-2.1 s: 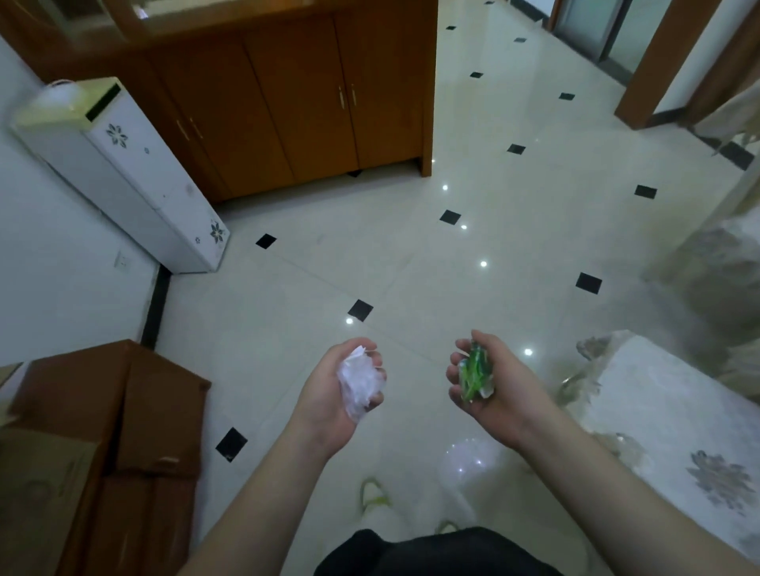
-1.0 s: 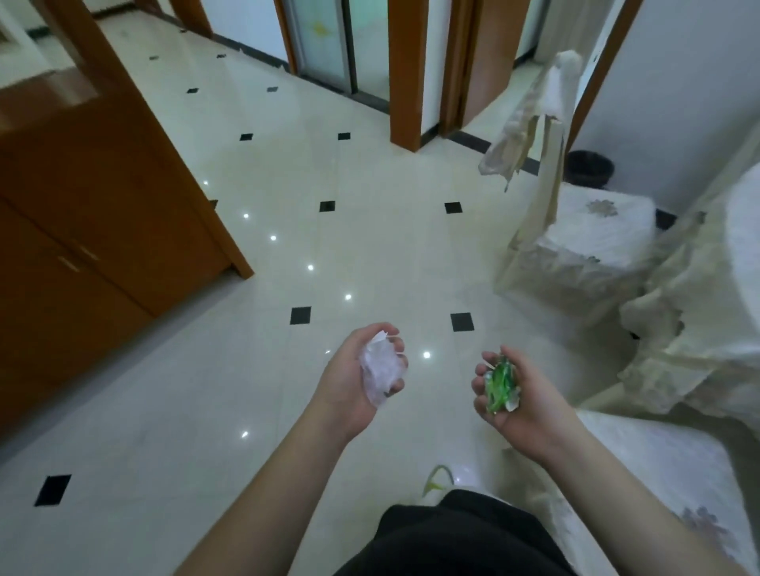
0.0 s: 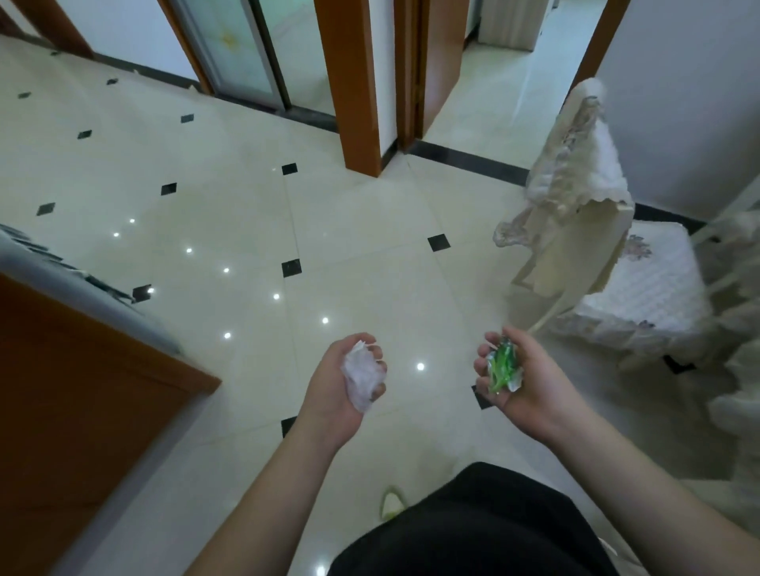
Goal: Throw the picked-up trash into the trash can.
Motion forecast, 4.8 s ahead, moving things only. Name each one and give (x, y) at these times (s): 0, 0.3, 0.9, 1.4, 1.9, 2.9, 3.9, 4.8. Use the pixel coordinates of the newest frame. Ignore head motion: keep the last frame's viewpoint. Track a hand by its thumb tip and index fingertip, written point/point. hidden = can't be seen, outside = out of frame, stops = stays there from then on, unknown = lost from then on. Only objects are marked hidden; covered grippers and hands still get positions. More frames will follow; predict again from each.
crumpled white tissue: (362, 374) (384, 265) (399, 125) (387, 68) (456, 43) outside (642, 50) (594, 147)
crumpled green wrapper: (503, 367) (482, 266) (475, 132) (452, 66) (506, 44) outside (682, 49) (606, 155)
left hand: (368, 339)/(375, 342) (389, 242)/(395, 242) (404, 110)/(409, 112) (397, 58)/(400, 59) (467, 32)/(469, 38) outside (656, 48)/(658, 49) (602, 144)/(604, 149)
right hand: (497, 329)/(487, 338) (476, 247)/(469, 254) (472, 127)/(466, 130) (458, 64)/(450, 67) (512, 44)/(504, 47) (615, 2)/(608, 4) (691, 59)/(684, 56) (615, 159)/(606, 163)

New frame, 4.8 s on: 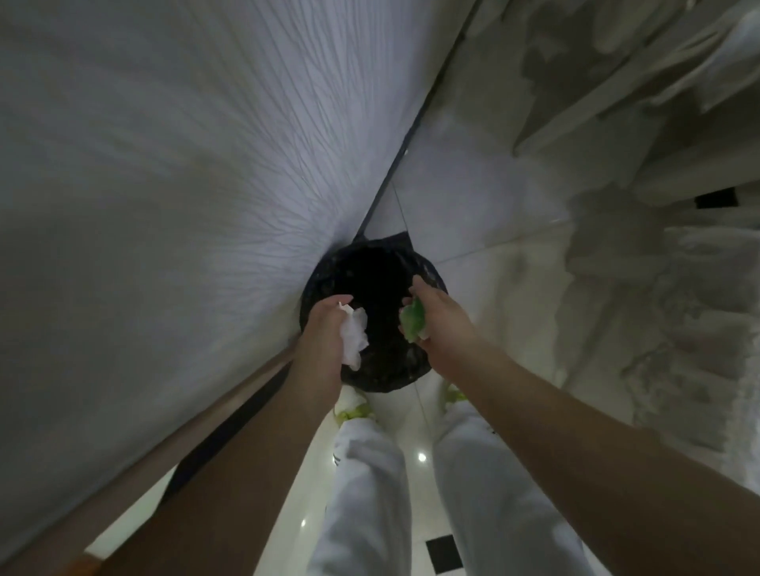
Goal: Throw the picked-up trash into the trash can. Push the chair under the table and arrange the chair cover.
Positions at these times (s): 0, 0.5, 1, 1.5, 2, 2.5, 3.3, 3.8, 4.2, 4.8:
crumpled white tissue: (353, 335) (347, 320) (367, 319) (370, 329) hidden hidden hidden hidden hidden hidden
crumpled green wrapper: (412, 319) (390, 310) (387, 304) (387, 304) hidden hidden hidden hidden hidden hidden
left hand: (346, 310)/(355, 294) (345, 331)/(346, 311) (349, 348)/(361, 307) (355, 374)/(350, 330) outside/(420, 568) unknown
right hand: (410, 277)/(402, 293) (375, 321)/(390, 287) (413, 331)/(411, 295) (420, 368)/(427, 312) outside unknown

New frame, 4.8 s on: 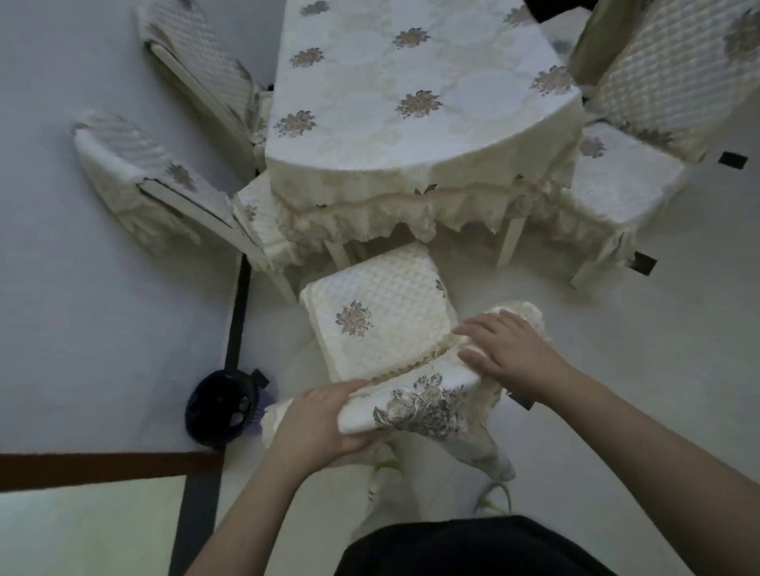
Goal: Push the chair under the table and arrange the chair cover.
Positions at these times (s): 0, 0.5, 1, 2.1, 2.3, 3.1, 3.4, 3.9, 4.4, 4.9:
dining chair with quilted cream cover: (401, 368) (395, 369) (403, 369) (456, 294) (458, 290) (430, 246) (426, 236) (430, 268) (426, 258) (436, 247)
left hand: (382, 435)/(371, 385) (346, 440)/(339, 411) (353, 432)/(351, 412) (396, 311)/(393, 285) (401, 309)/(398, 283) (377, 254)/(378, 232) (374, 238)/(376, 216) (386, 280)/(388, 275) (365, 270)/(368, 254) (383, 257)/(380, 242)
right hand: (464, 348)/(453, 329) (489, 354)/(464, 345) (503, 350)/(472, 343) (547, 275)/(525, 258) (548, 268)/(525, 252) (510, 228)/(495, 216) (507, 211)/(493, 198) (528, 258)/(508, 249) (498, 247)/(485, 237) (506, 226)/(493, 211)

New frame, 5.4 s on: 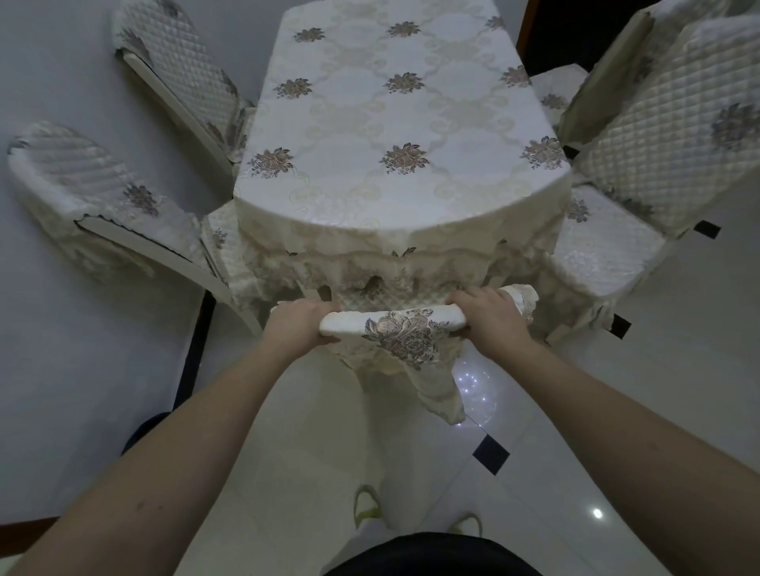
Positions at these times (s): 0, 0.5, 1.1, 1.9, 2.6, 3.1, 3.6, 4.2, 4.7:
dining chair with quilted cream cover: (398, 333) (397, 322) (399, 321) (403, 328) (406, 329) (400, 336) (362, 330) (473, 298) (473, 298)
left hand: (337, 337)/(338, 317) (333, 325)/(334, 302) (354, 329)/(354, 294) (344, 331)/(349, 312) (336, 337)/(352, 321) (376, 359)/(376, 312) (511, 382)/(500, 336) outside outside
right hand: (450, 333)/(450, 306) (439, 316)/(440, 289) (446, 310)/(445, 292) (447, 327)/(439, 302) (445, 332)/(446, 310) (459, 348)/(463, 301) (636, 439)/(658, 392) outside outside

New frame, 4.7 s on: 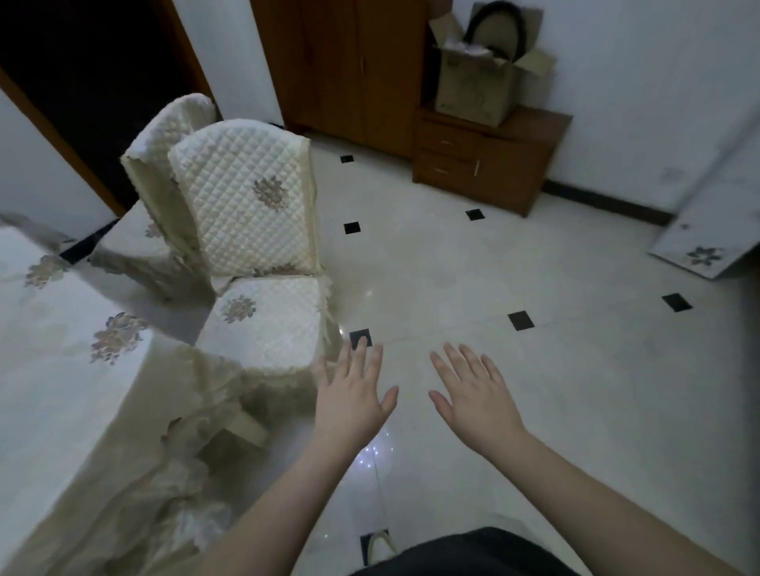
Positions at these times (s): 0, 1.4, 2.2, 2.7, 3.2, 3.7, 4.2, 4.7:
left hand: (395, 384)/(375, 346) (380, 178)/(363, 160) (361, 105)/(342, 95) (294, 104)/(275, 101) (255, 120)/(233, 117) (249, 122)/(227, 124) (257, 131)/(233, 138) (263, 140)/(251, 147)
right hand: (436, 392)/(443, 366) (396, 167)/(400, 149) (377, 95)/(374, 88) (308, 90)/(300, 84) (256, 92)/(243, 95) (233, 109)/(209, 108) (207, 138)/(197, 146) (211, 146)/(215, 151)

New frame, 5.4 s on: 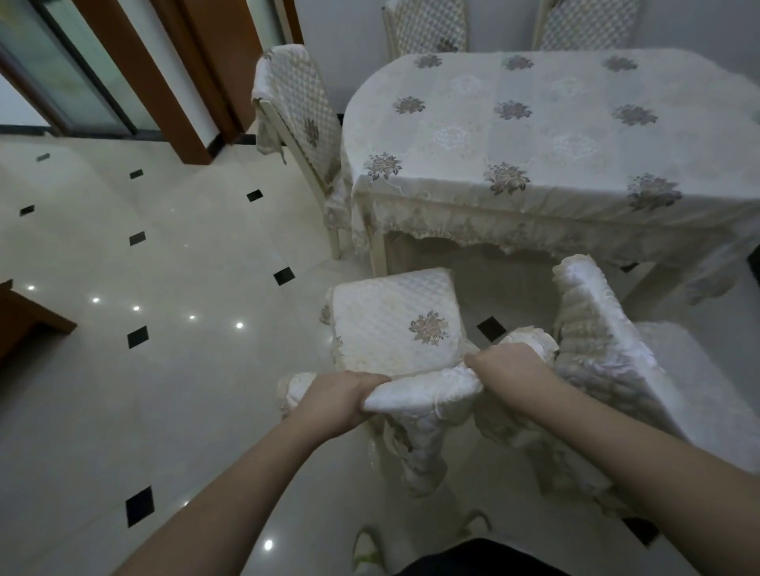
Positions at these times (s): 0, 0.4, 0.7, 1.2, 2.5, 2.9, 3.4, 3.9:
dining chair with quilted cream cover: (410, 368) (420, 387) (428, 382) (426, 363) (434, 284) (432, 281) (431, 282) (443, 283)
left hand: (383, 403)/(396, 383) (364, 413)/(384, 401) (368, 408)/(375, 396) (361, 375)/(365, 365) (394, 244)/(397, 235) (402, 242)/(405, 230) stops
right hand: (487, 368)/(476, 364) (482, 413)/(476, 406) (480, 436)/(475, 402) (476, 404)/(468, 374) (492, 252)/(476, 230) (498, 255)/(483, 223) (498, 244)/(480, 223) (485, 251)/(484, 233)

